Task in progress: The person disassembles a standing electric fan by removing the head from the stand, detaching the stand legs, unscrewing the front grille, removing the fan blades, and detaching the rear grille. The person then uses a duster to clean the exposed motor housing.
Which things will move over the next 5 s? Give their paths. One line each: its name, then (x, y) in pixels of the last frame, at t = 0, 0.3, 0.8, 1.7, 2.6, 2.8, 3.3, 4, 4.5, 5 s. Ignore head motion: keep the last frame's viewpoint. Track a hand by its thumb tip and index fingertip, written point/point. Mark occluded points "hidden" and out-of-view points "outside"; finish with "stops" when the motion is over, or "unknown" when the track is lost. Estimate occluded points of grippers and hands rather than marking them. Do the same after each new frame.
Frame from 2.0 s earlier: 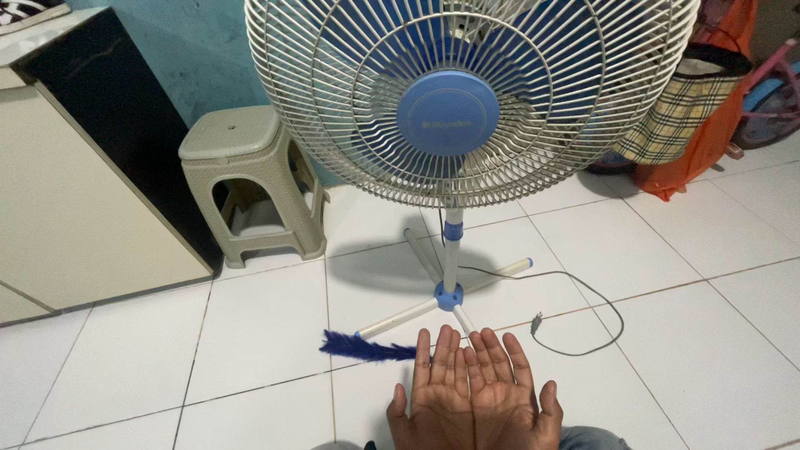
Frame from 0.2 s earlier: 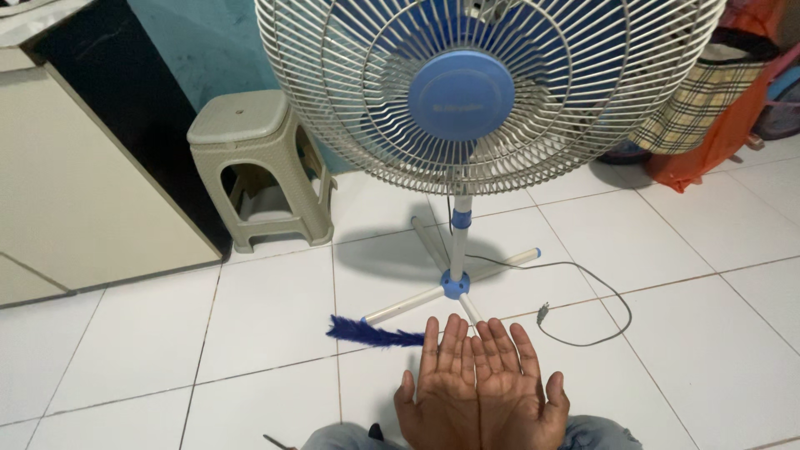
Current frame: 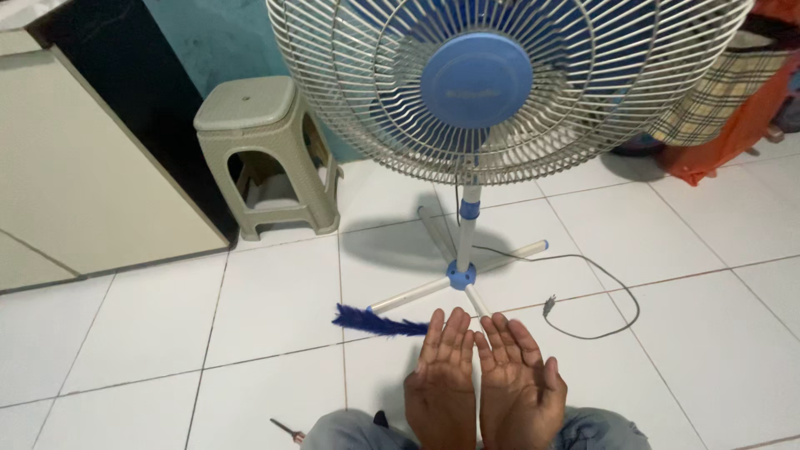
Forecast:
white and blue fan head: (480, 80) (480, 80) (480, 80) (480, 80) (395, 80) (385, 69) (401, 53) (394, 87) (447, 103) (454, 94)
fan stand with cross legs: (464, 259) (464, 259) (464, 259) (464, 259) (441, 260) (443, 262) (455, 267) (458, 300) (470, 301) (469, 301)
red-handled screwdriver: (291, 432) (291, 432) (269, 414) (421, 315) (519, 369) (518, 367) (520, 369) (528, 305) (525, 289) (530, 293)
left hand: (421, 366)/(443, 320) (360, 358)/(364, 343) (303, 390)/(282, 393) (427, 319)/(420, 304) (438, 181)/(430, 161) (425, 185)/(427, 162) (428, 183)/(436, 157) (421, 232)/(430, 191) (464, 232)/(440, 208) (451, 227)/(444, 210)

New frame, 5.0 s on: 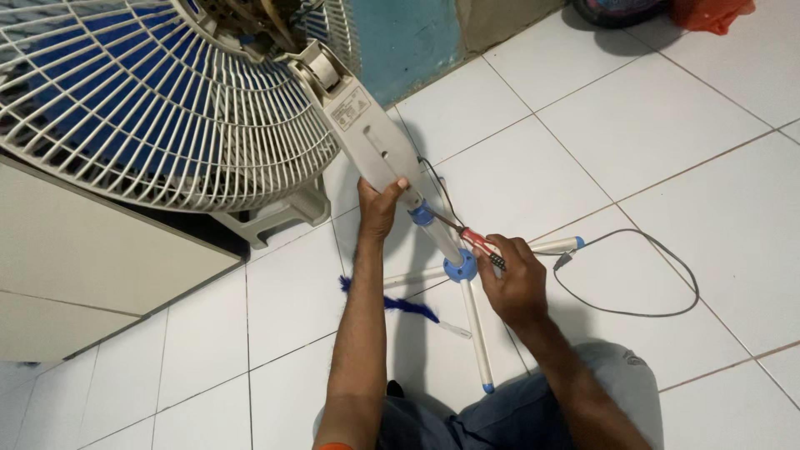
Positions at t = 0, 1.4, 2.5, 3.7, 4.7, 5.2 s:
white and blue fan head: (206, 87) (220, 85) (221, 123) (278, 119) (194, 134) (200, 113)
fan stand with cross legs: (449, 249) (436, 248) (425, 255) (417, 252) (434, 249) (436, 249)
red-handled screwdriver: (470, 236) (460, 243) (472, 274) (461, 307) (487, 286) (503, 289)
left hand: (404, 181)/(398, 163) (383, 181)/(386, 151) (408, 187)/(384, 156) (395, 182)/(378, 158) (399, 170)/(362, 158) (364, 185)/(348, 156)
right hand: (479, 253)/(490, 238) (468, 259)/(479, 248) (479, 286)/(491, 277) (458, 314)/(473, 320) (486, 300)/(493, 298) (503, 300)/(507, 294)

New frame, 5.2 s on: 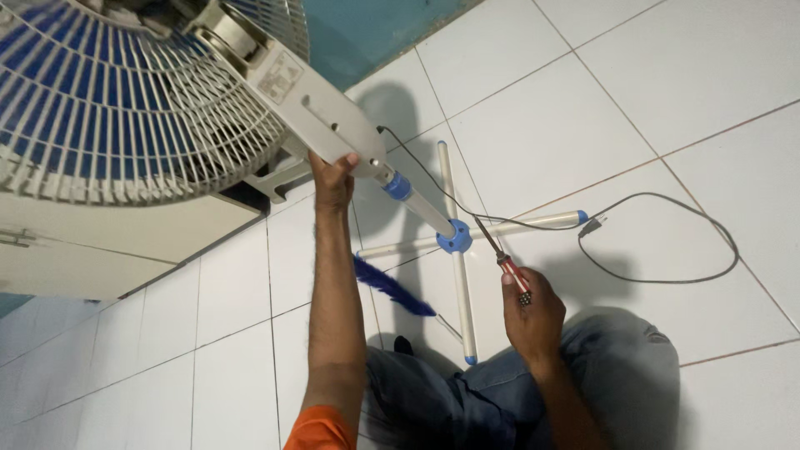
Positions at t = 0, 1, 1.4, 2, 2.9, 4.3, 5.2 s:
white and blue fan head: (162, 90) (169, 106) (194, 118) (201, 128) (211, 125) (261, 100) (225, 89)
fan stand with cross legs: (438, 221) (421, 225) (408, 229) (386, 239) (398, 237) (427, 234) (416, 222)
red-handled screwdriver: (508, 265) (485, 278) (493, 268) (493, 266) (446, 295) stops
left hand: (355, 155)/(338, 123) (347, 159)/(339, 124) (359, 149)/(344, 124) (360, 148)/(322, 128) (407, 179)/(364, 157) (433, 164)/(409, 149) (413, 170)/(405, 165)
right hand: (506, 277)/(513, 269) (495, 284)/(505, 284) (506, 273)/(518, 268) (509, 270)/(522, 264) (302, 147)/(336, 70) (304, 144)/(326, 73) (313, 120)/(330, 26)

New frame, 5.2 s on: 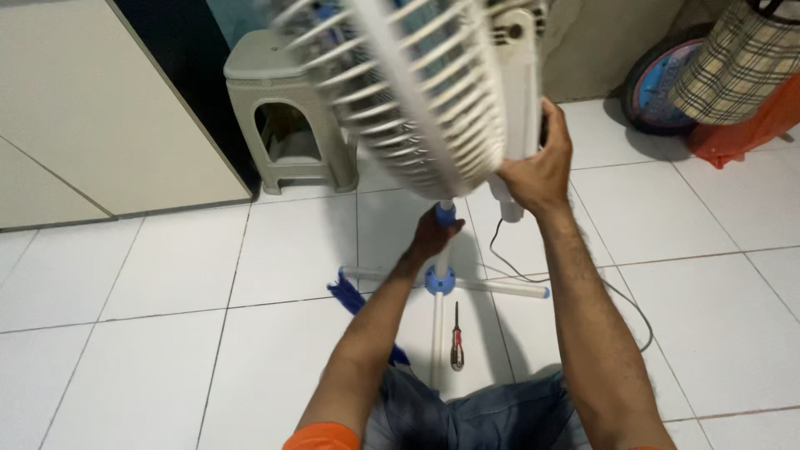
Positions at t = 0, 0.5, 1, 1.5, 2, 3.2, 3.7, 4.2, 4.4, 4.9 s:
white and blue fan head: (419, 87) (539, 106) (557, 153) (581, 191) (584, 211) (591, 233) (583, 230) (583, 227) (572, 223) (572, 223)
fan stand with cross legs: (441, 262) (405, 250) (400, 247) (404, 244) (406, 242) (407, 247) (402, 247) (402, 240) (399, 231) (387, 217)
left hand: (460, 219)/(453, 212) (420, 208)/(409, 200) (411, 207)/(399, 207) (411, 204)/(399, 204) (412, 204)/(400, 204) (414, 236)/(401, 219) (419, 310)/(392, 298) (407, 299)/(392, 291) (399, 284)/(385, 285) (382, 270)/(369, 273)
right hand: (476, 148)/(532, 95) (524, 207)/(537, 188) (532, 266)/(536, 250) (543, 289)/(539, 288) (551, 298)/(544, 300) (554, 305)/(547, 307) (547, 307)/(544, 311) (545, 314)/(555, 330) (539, 334)/(567, 352) (518, 337)/(535, 341)

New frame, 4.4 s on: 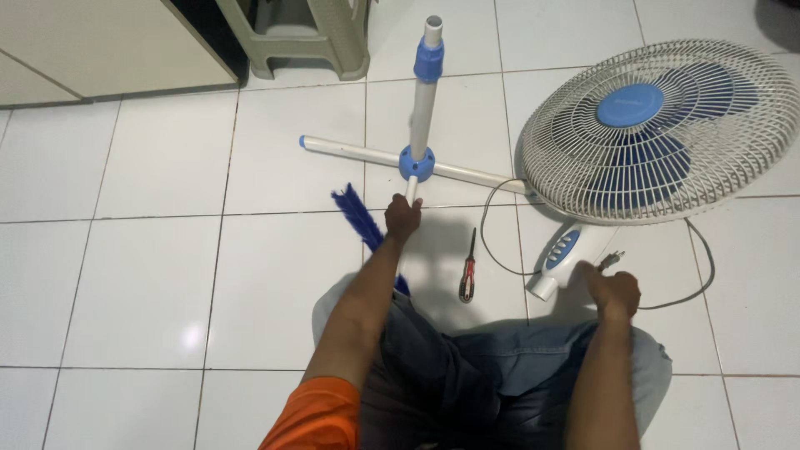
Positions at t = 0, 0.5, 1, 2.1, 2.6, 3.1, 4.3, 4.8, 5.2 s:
fan stand with cross legs: (420, 138) (406, 121) (426, 138) (434, 173) (435, 163) (434, 164) (436, 168) (436, 171) (442, 167)
left hand: (420, 202)/(404, 202) (400, 187)/(386, 189) (424, 199)/(408, 202) (433, 195)/(418, 185) (437, 202)/(419, 187) stops
right hand: (578, 265)/(605, 283) (556, 274)/(574, 277) (440, 156)/(472, 138) (415, 167)/(440, 157) (417, 169)/(433, 149) (416, 166)/(434, 149) (407, 158)/(430, 139) (422, 159)/(427, 138) (415, 149)/(433, 137)

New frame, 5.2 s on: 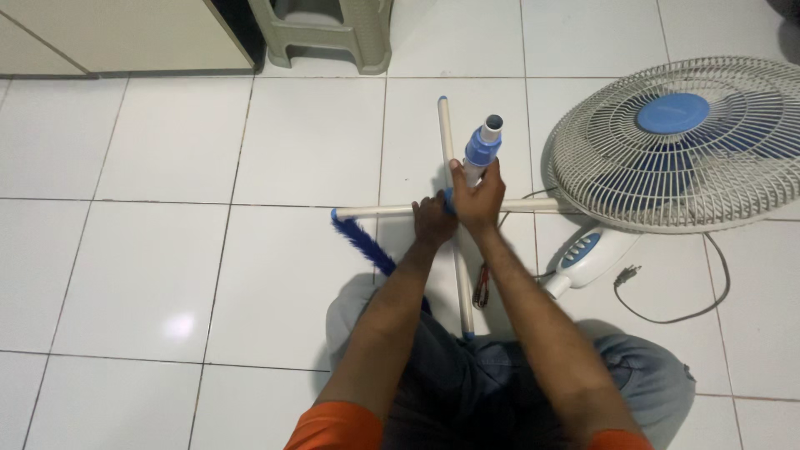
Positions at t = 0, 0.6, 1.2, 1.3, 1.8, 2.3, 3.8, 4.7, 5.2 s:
right hand: (453, 161)/(472, 149) (450, 163)/(479, 162) (454, 171)/(479, 162) (458, 174)/(475, 161) (450, 171)/(466, 169) (450, 169)/(481, 165) (456, 161)/(464, 163) (444, 177)/(453, 174) (462, 181)/(468, 165)

